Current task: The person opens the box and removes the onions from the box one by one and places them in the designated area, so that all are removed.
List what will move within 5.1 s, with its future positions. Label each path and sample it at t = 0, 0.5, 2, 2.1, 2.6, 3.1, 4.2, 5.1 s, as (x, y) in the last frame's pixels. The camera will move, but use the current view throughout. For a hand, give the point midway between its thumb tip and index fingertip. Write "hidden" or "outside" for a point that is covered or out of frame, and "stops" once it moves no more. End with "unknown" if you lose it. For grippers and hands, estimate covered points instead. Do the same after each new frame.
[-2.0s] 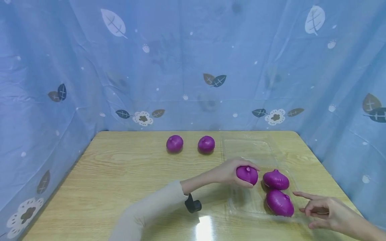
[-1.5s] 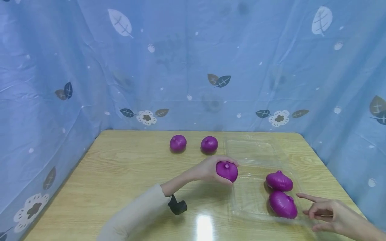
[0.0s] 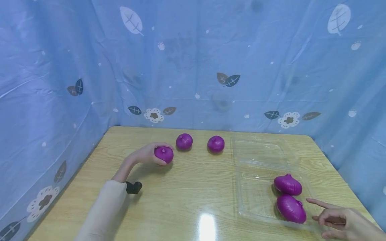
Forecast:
purple onion: (163, 155) (160, 143) stops
left hand: (170, 157) (166, 145) (161, 143) (161, 143) (159, 143) (157, 142) (181, 144) (254, 178)

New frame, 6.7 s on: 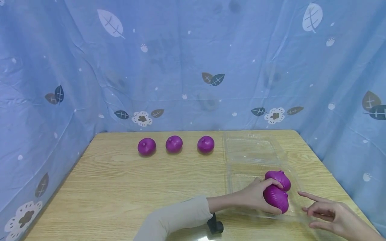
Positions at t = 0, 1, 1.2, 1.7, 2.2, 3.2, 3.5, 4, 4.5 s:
purple onion: (276, 199) (246, 180) (237, 181) (214, 193) (210, 181) (207, 167) (207, 168) stops
left hand: (283, 203) (257, 183) (247, 182) (222, 200) (216, 186) (213, 169) (212, 173) (209, 172) (207, 171)
right hand: (311, 222) (313, 211) stops

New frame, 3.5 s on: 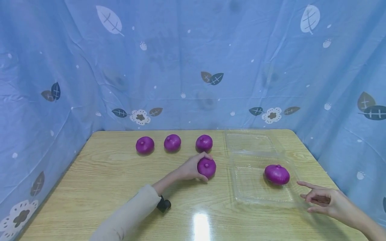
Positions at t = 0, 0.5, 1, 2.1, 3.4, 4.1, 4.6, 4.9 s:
left hand: (211, 171) (208, 171) (206, 169) (205, 169) (231, 158) (264, 163) (273, 164) (281, 160)

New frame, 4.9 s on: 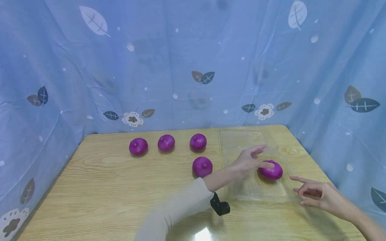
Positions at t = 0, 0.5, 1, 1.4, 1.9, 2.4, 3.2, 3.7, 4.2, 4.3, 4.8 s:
purple onion: (271, 170) (271, 170) (276, 184) (274, 181) (277, 184) (267, 162) (238, 161) (226, 163) (206, 164) (202, 163) (186, 162)
left hand: (273, 156) (284, 159) (285, 159) (280, 173) (281, 185) (274, 164) (251, 161) (235, 165) (215, 163) (211, 162) (193, 160)

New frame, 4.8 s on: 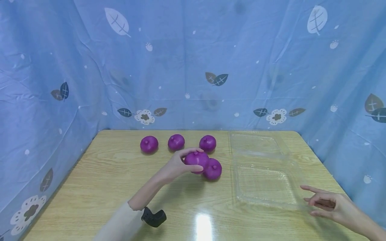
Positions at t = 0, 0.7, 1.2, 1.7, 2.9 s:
purple onion: (197, 162) (181, 169) (177, 168) (173, 167) (169, 169)
left hand: (204, 160) (187, 170) (183, 168) (178, 166) (173, 169)

